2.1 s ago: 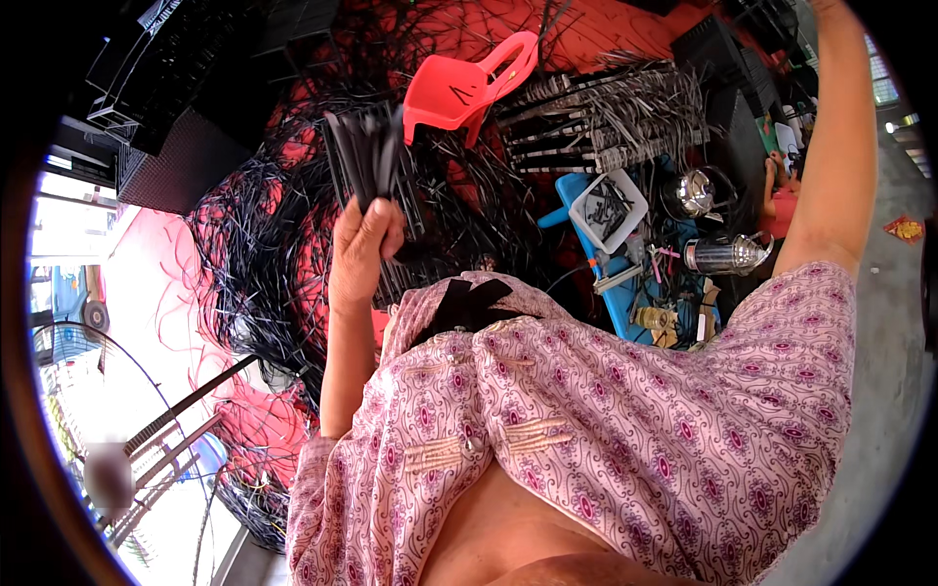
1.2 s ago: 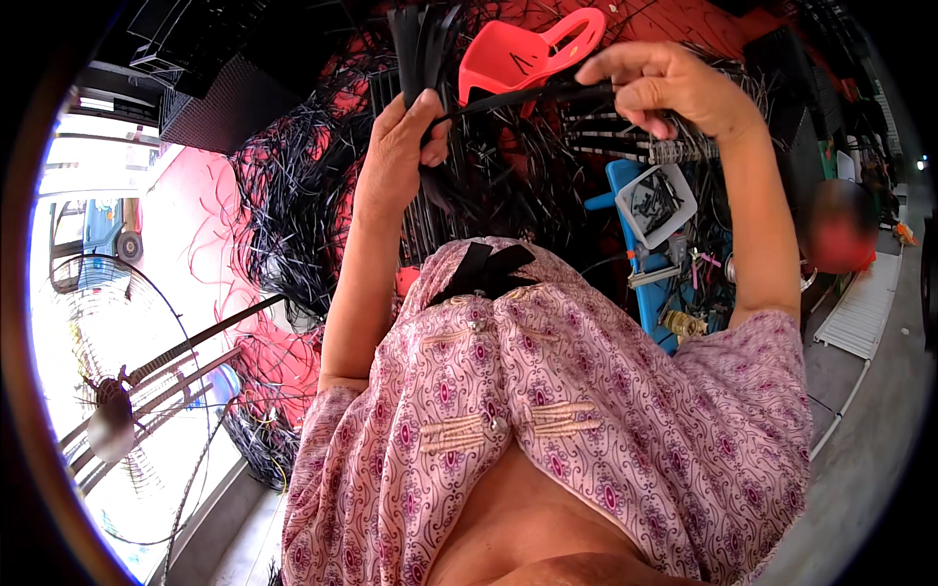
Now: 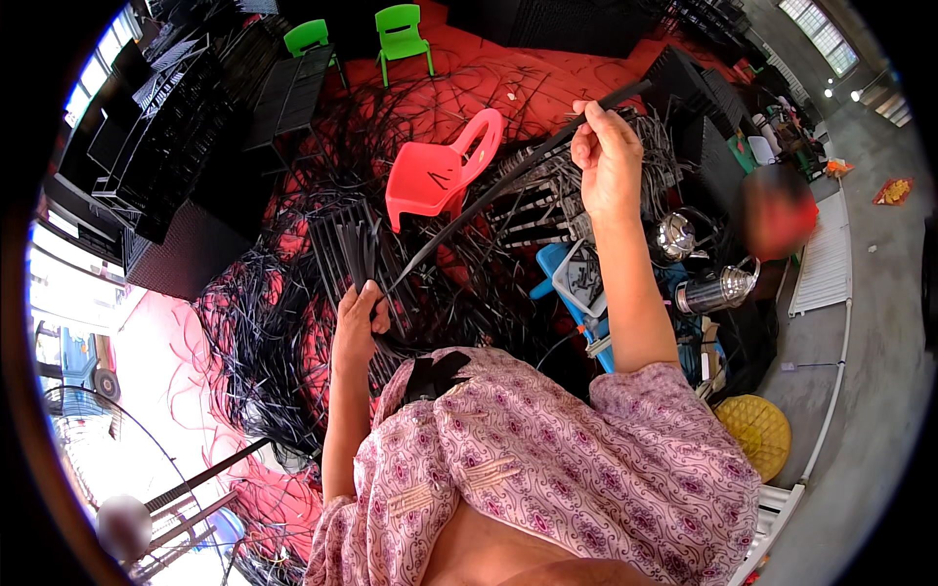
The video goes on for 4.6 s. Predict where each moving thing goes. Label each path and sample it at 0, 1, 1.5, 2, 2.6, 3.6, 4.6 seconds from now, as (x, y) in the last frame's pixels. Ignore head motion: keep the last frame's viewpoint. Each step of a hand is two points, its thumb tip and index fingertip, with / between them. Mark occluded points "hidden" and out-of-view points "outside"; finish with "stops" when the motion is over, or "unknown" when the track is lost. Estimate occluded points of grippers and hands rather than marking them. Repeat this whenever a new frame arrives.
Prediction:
bundle of black plastic strips: (359, 261) (270, 293) (262, 316) (250, 316) (324, 275) (325, 267) (555, 179)
single black plastic strip: (513, 173) hidden hidden hidden (343, 269) (336, 252) hidden
left hand: (369, 281)/(375, 301) (282, 303)/(297, 313) (274, 330)/(289, 339) (269, 331)/(285, 346) (339, 302)/(360, 293) (348, 296)/(363, 305) unknown

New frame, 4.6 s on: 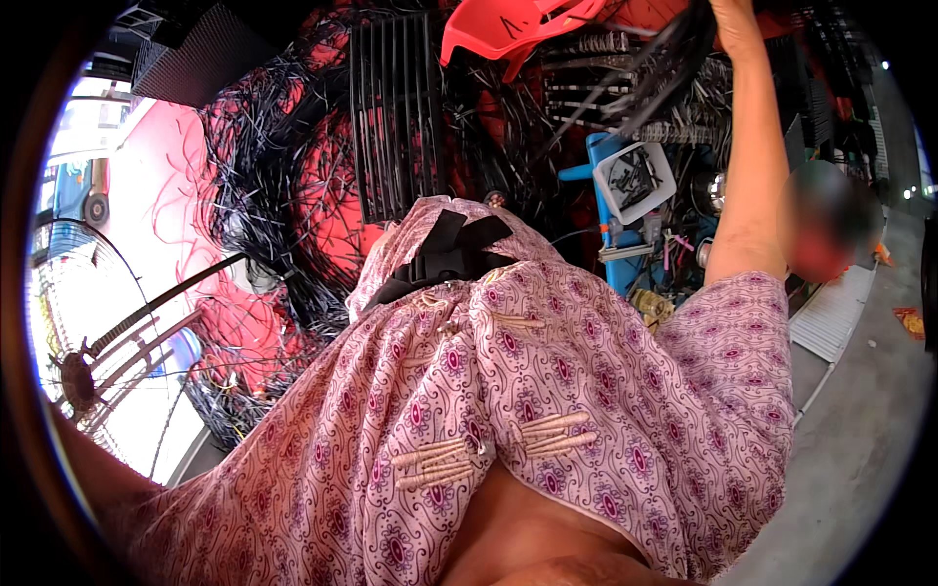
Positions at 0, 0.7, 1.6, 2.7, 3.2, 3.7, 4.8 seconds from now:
bundle of black plastic strips: (671, 66) (773, 44) (218, 189) (191, 236) (117, 315) hidden (109, 290)
single black plastic strip: hidden hidden hidden (773, 82) (635, 53) hidden hidden
right hand: outside outside (784, 37)/(779, 34) (813, 47)/(806, 40) outside (271, 309)/(274, 313) (533, 206)/(534, 212)

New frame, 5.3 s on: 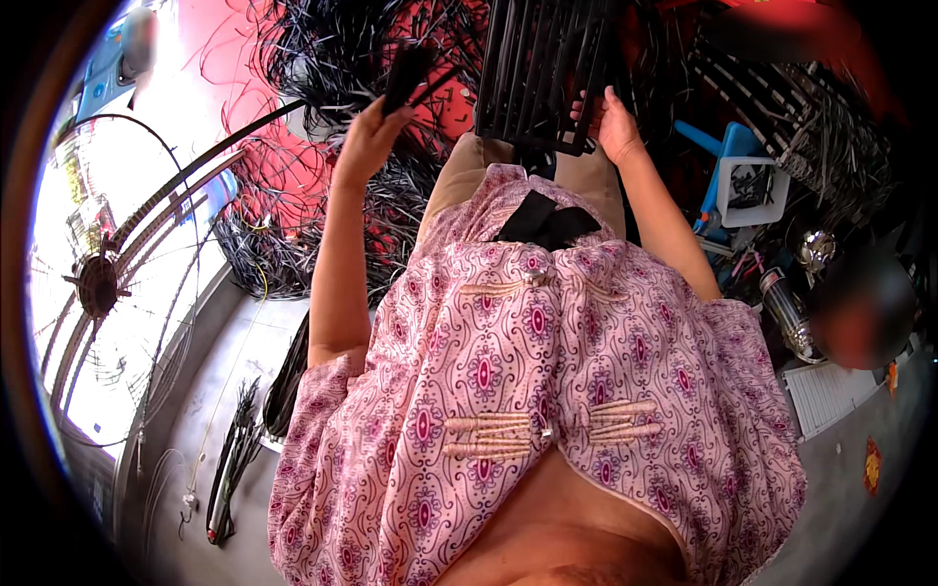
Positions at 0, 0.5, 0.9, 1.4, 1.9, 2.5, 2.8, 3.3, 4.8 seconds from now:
bundle of black plastic strips: (405, 79) (497, 71) (526, 62) (554, 66) (541, 60) (528, 24) (512, 17) outside outside
grey and red nail gun: hidden (708, 256) (708, 256) (708, 256) (708, 256) (708, 256) (686, 255) (705, 255) (686, 76)
left hand: (404, 110)/(404, 111) (495, 100)/(490, 107) (527, 90)/(511, 104) (549, 96)/(536, 116) (547, 91)/(543, 98) (528, 50)/(521, 63) (519, 37)/(510, 52) (550, 27)/(545, 31) (564, 13)/(552, 18)
right hand: (606, 87)/(583, 94) (603, 100)/(593, 96) (621, 94)/(626, 88) (588, 84)/(582, 78) (582, 81)/(572, 74) (715, 239)/(715, 242) (706, 240)/(702, 241) (726, 245)/(718, 247) (667, 119)/(678, 117)

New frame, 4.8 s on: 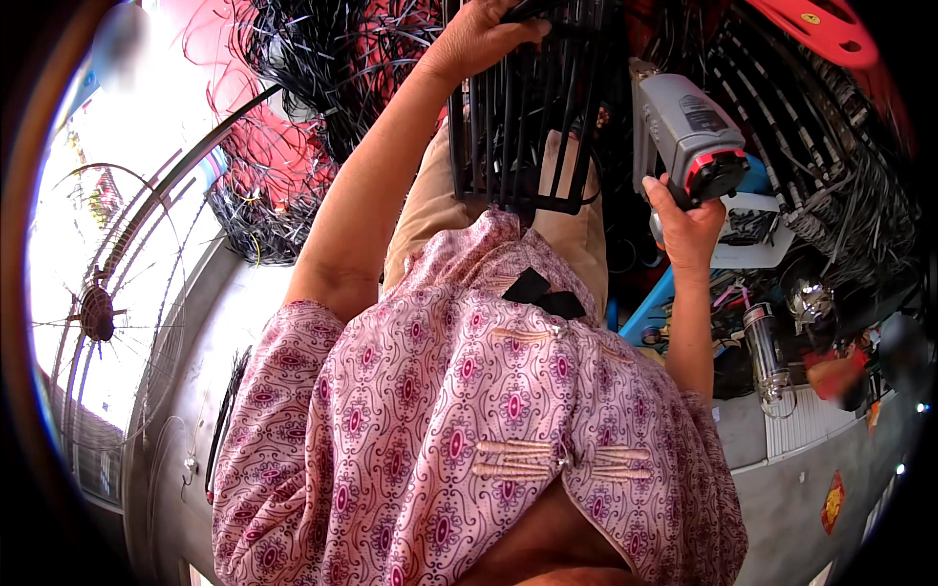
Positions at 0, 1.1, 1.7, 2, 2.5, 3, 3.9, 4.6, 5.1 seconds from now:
bundle of black plastic strips: (539, 10) (549, 7) (557, 8) (558, 7) (559, 8) (558, 6) (558, 9) (558, 10) (544, 11)
grey and red nail gun: (686, 132) (675, 121) (662, 114) (666, 116) (666, 115) (659, 111) (659, 109) (658, 106) (697, 143)
right hand: (650, 182)/(665, 179) (641, 174)/(655, 168) (632, 169)/(645, 167) (645, 173)/(660, 168) (699, 167)/(694, 121) (676, 159)/(689, 108) (681, 155)/(692, 102) (689, 151)/(690, 97) (679, 196)/(689, 183)

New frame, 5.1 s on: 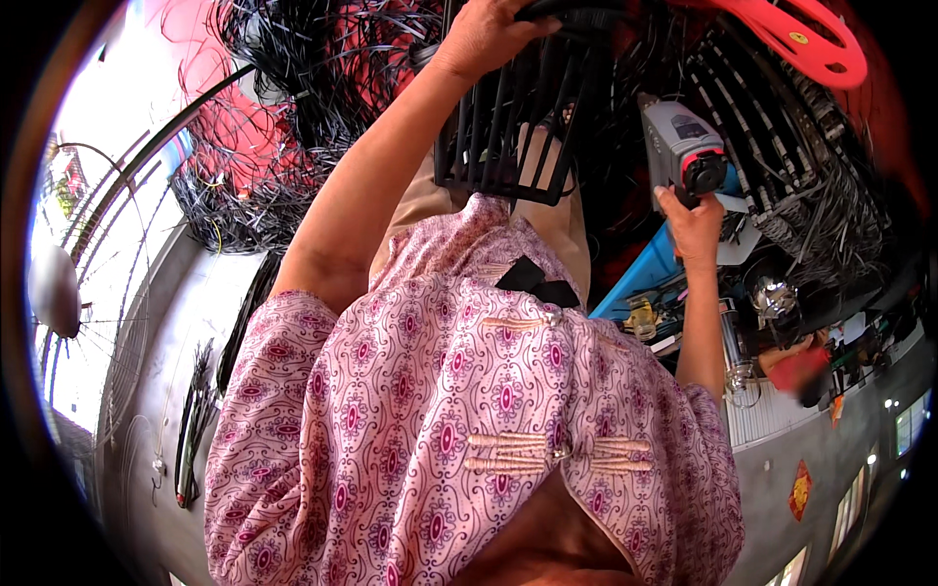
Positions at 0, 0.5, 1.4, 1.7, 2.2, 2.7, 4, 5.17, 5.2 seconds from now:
bundle of black plastic strips: (557, 7) (546, 16) (580, 31) (580, 29) (587, 23) (582, 22) (579, 18) outside (366, 6)
grey and red nail gun: (682, 144) (680, 171) (673, 157) (659, 146) (646, 141) (650, 129) (644, 122) (688, 219) (687, 220)
left hand: (554, 22)/(534, 18) (553, 19)/(529, 22) (560, 48)/(546, 33) (564, 45)/(545, 34) (573, 41)/(551, 29) (567, 41)/(546, 33) (567, 36)/(545, 26) (303, 46)/(336, 28) (368, 54)/(392, 39)
right hand: (662, 192)/(671, 181) (655, 208)/(665, 207) (647, 197)/(657, 192) (650, 197)/(659, 174) (646, 187)/(657, 157) (657, 167)/(668, 141) (651, 169)/(669, 136) (658, 243)/(668, 236) (658, 243)/(668, 236)

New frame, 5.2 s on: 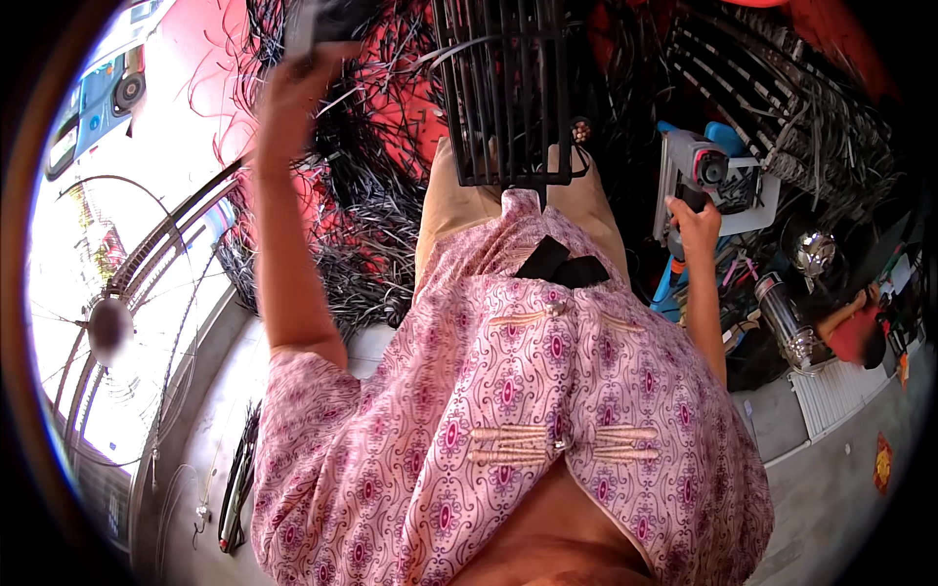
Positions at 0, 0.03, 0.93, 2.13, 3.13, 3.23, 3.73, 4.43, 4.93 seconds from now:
bundle of black plastic strips: (319, 26) (369, 27) (508, 45) (527, 30) stops
grey and red nail gun: (692, 168) (691, 170) (673, 156) (657, 123) (610, 84) (608, 84) (604, 80) stops
left hand: (330, 57)/(351, 47) (376, 58)/(392, 50) (522, 69)/(519, 79) (531, 50)/(517, 54) (526, 51)/(513, 50) (525, 50)/(512, 50) (524, 50)/(511, 52) (523, 50)/(512, 50) (518, 46)/(510, 47)
right hand: (672, 198)/(681, 193) (671, 199)/(680, 193) (653, 190)/(664, 182) (649, 167)/(661, 150) (647, 116)/(634, 82) (646, 113)/(633, 80) (628, 107)/(628, 69) (645, 100)/(616, 54) (647, 95)/(622, 55)

